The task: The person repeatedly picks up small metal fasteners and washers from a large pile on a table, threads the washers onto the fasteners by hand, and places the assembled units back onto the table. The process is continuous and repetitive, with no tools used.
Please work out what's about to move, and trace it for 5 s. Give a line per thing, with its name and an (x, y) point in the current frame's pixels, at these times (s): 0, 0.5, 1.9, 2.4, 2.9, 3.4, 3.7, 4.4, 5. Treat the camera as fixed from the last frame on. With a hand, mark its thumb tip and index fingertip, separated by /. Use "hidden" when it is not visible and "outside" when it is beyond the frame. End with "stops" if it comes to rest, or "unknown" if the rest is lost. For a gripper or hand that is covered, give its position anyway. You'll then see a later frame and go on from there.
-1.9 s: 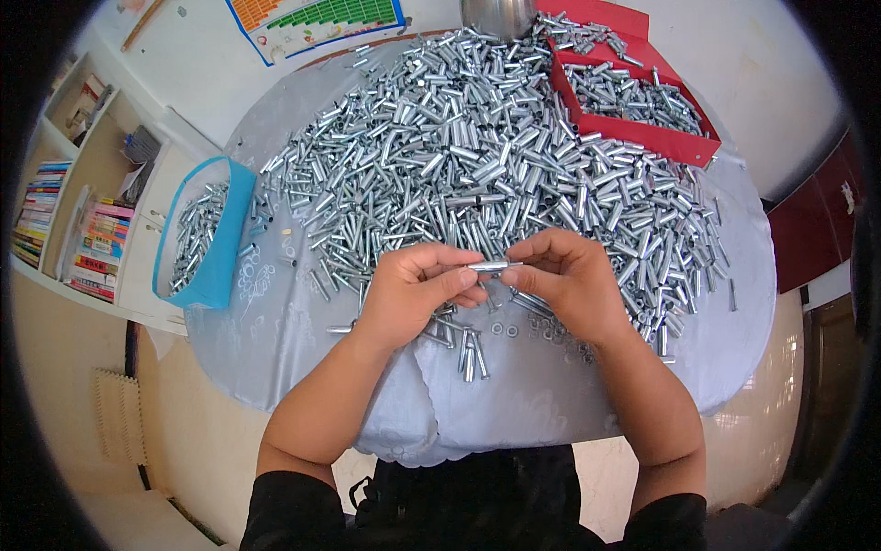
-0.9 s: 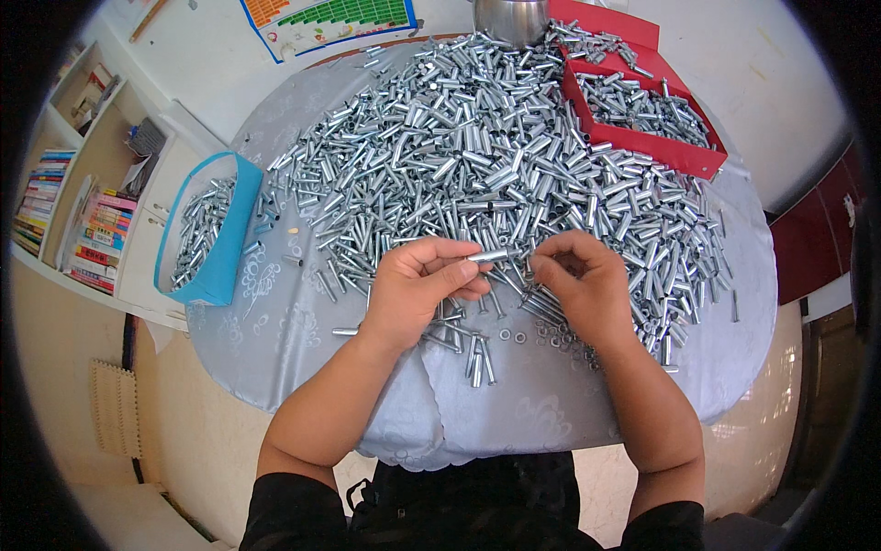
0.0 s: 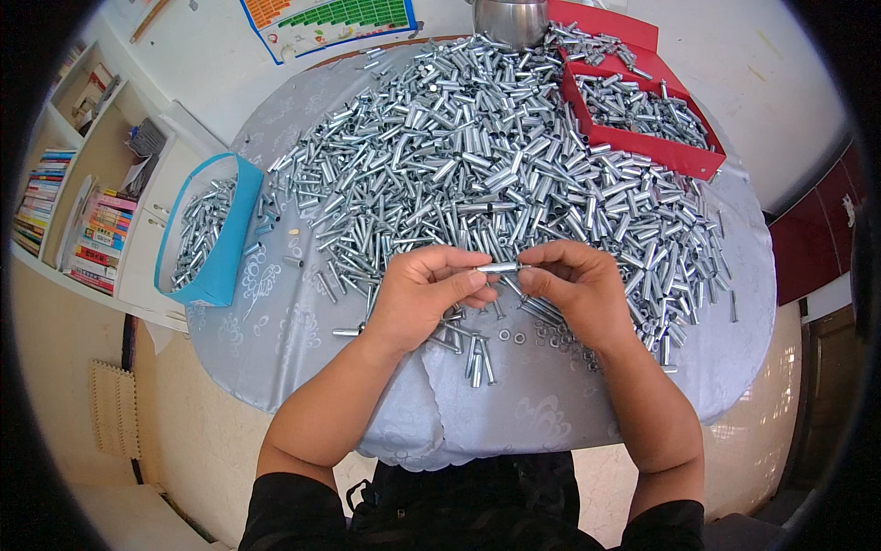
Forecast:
silver sleeve anchor bolt: (498, 267) (480, 248) (498, 266) (498, 266) (497, 265) (498, 268) (498, 270) hidden hidden
small hex nut: (504, 335) hidden (534, 265) (525, 263) (524, 264) (521, 267) (523, 267) hidden hidden
left hand: (478, 275)/(487, 260) (462, 257)/(469, 242) (479, 275)/(489, 259) unknown
right hand: (525, 278)/(524, 261) (515, 343)/(519, 326) (543, 253)/(541, 275) (536, 254)/(531, 259) (529, 273)/(527, 265) (524, 278)/(523, 267) (526, 279)/(524, 270) (630, 196)/(598, 191) (617, 203)/(597, 209)

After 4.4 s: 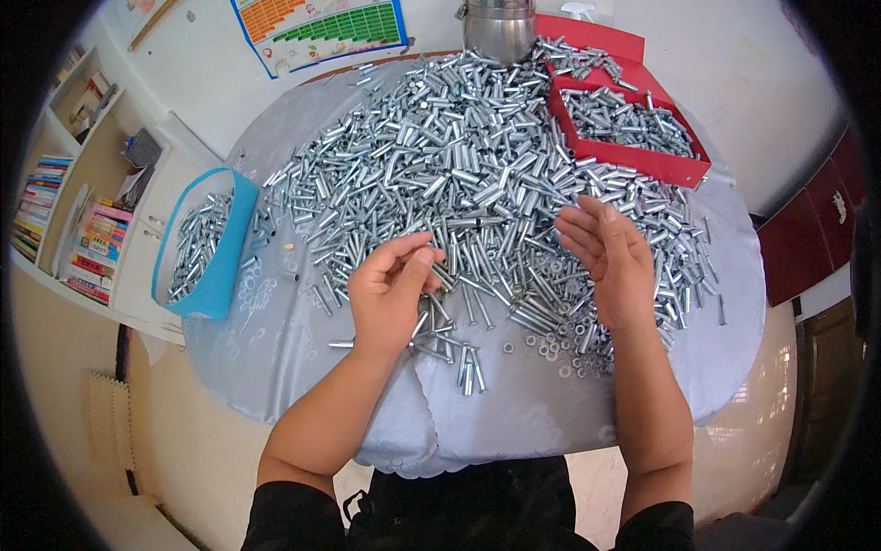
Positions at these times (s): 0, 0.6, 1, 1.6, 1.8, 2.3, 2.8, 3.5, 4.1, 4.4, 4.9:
thin silver bolt: hidden hidden hidden hidden hidden (434, 248) (448, 244) (479, 264) (484, 274) stops
silver metal sleeve: hidden hidden hidden hidden hidden hidden hidden (520, 253) (488, 272) (483, 281) (481, 279)
left hand: (425, 254)/(429, 239) (469, 324)/(467, 309) (460, 325)/(462, 309) (436, 274)/(441, 259) (447, 277)/(453, 267) (425, 257)/(429, 243) (425, 250)/(430, 239) (456, 277)/(462, 262) (472, 296)/(477, 263) (471, 291)/(477, 274) (467, 286)/(475, 269)
right hand: (612, 208)/(582, 204) (600, 215)/(581, 221) (603, 215)/(586, 222) (579, 226)/(578, 225) (579, 225)/(577, 224) (530, 271)/(528, 258) (498, 317)/(485, 303) (536, 255)/(530, 241) (514, 282)/(512, 266) (513, 291)/(512, 277) (568, 330)/(562, 325)

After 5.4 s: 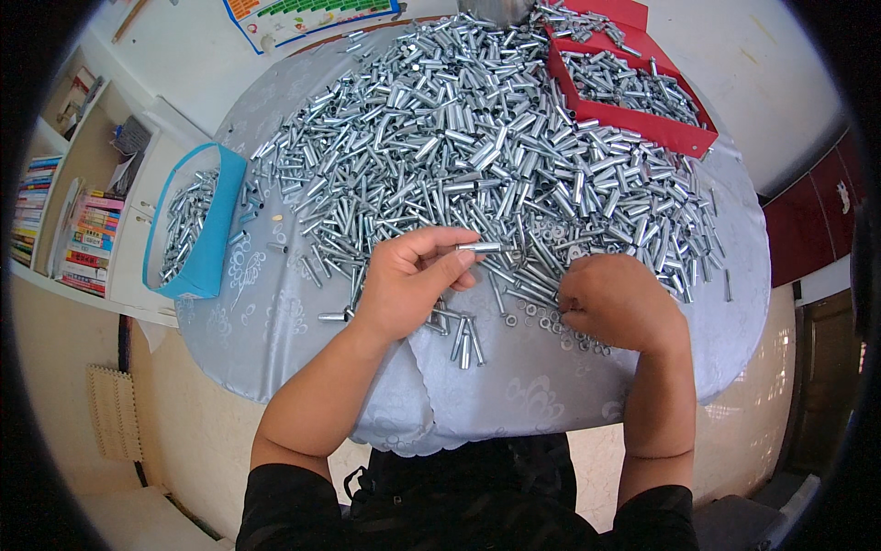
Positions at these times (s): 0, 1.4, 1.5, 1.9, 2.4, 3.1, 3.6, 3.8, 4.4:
small hex nut: (511, 320) (511, 320) (511, 320) (511, 320) (511, 320) (511, 320) (511, 320) (512, 299) (514, 238)
right hand: (576, 312)/(576, 305) (519, 257)/(514, 248) (519, 263)/(514, 254) (532, 308)/(536, 305) (530, 306)/(537, 303) (518, 250)/(519, 239) (521, 314)/(522, 294) (522, 330)/(526, 315) (521, 252)/(518, 233)

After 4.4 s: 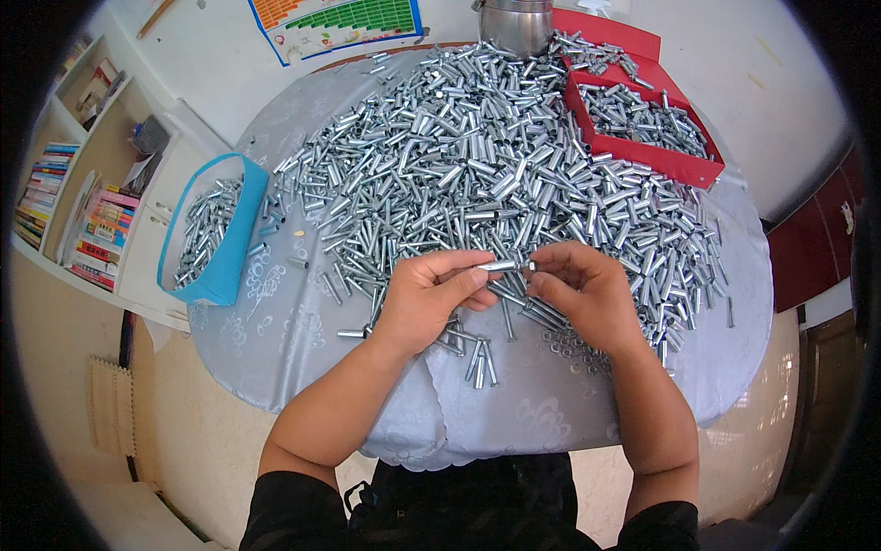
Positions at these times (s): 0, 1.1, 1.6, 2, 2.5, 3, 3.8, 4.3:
left hand: (481, 274)/(491, 257) (486, 282)/(496, 264) (487, 283)/(497, 266) (486, 285)/(496, 267) (486, 283)/(498, 267) (487, 285)/(497, 268) (431, 234)/(438, 220) (485, 292)/(492, 277)
right hand: (537, 279)/(534, 261) (534, 284)/(538, 277) (532, 276)/(533, 274) (530, 288)/(535, 283) (533, 277)/(534, 275) (530, 287)/(527, 284) (648, 201)/(616, 197) (623, 212)/(605, 215)

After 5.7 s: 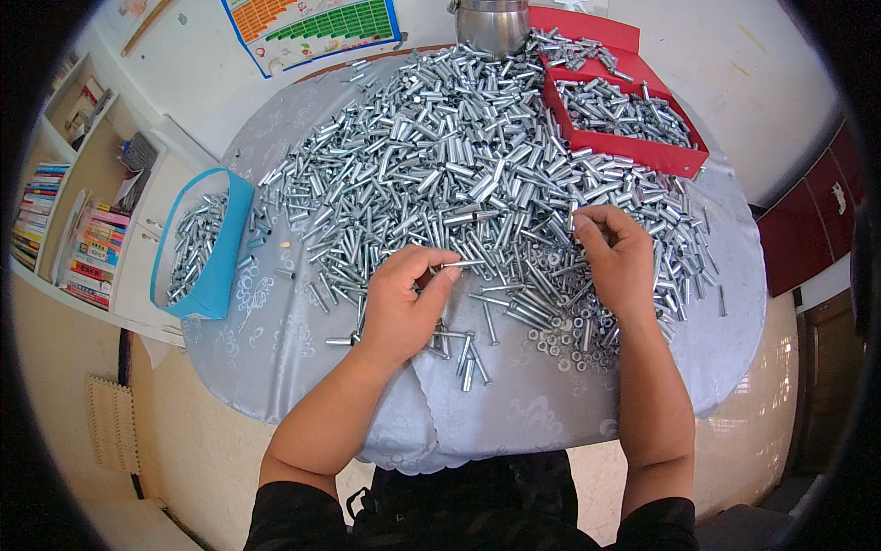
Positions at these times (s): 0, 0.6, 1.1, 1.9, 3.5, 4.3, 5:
thin silver bolt: (461, 264) (455, 249) (457, 247) (478, 256) (479, 264) stops
silver metal sleeve: hidden hidden hidden (541, 229) (479, 264) stops
right hand: (580, 224)/(579, 220) (583, 224)/(582, 215) (540, 233)/(525, 194) (551, 231)/(547, 207) (534, 298)/(537, 292) (545, 331)/(547, 325) (565, 346)/(574, 338)

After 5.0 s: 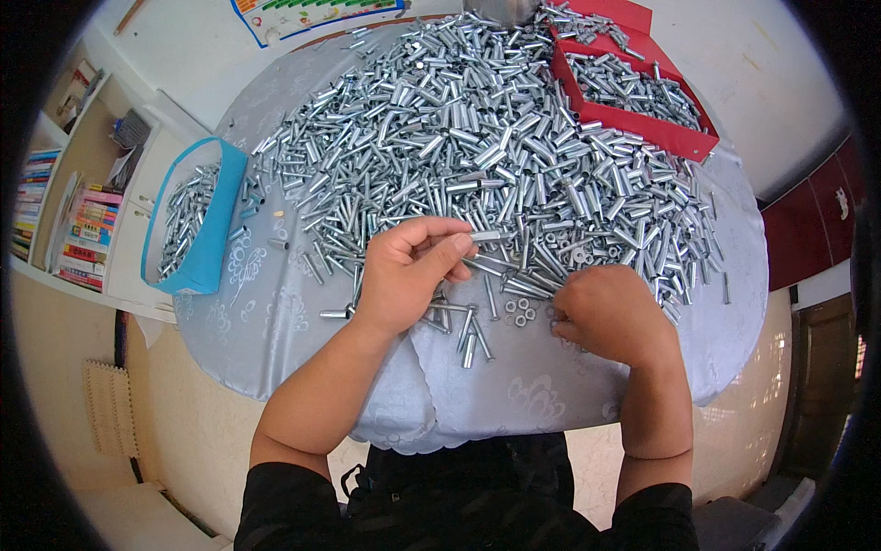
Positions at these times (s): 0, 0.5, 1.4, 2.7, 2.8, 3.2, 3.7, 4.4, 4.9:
silver metal sleeve: (485, 236) (486, 236) (486, 238) (497, 250) (493, 246) (484, 234) (483, 236) (487, 238) (494, 245)
left hand: (462, 240)/(468, 228) (465, 245)/(469, 228) (467, 250)/(473, 231) (474, 259)/(482, 242) (471, 255)/(480, 237) (464, 242)/(471, 226) (463, 244)/(470, 227) (467, 247)/(474, 229) (471, 254)/(480, 238)
right hand: (569, 324)/(579, 315) (566, 318)/(572, 317) (562, 325)/(557, 319) (515, 268)/(518, 250) (516, 263)/(521, 245) (534, 310)/(525, 301) (519, 319)/(525, 320) (528, 248)/(529, 238) (520, 258)/(519, 243)

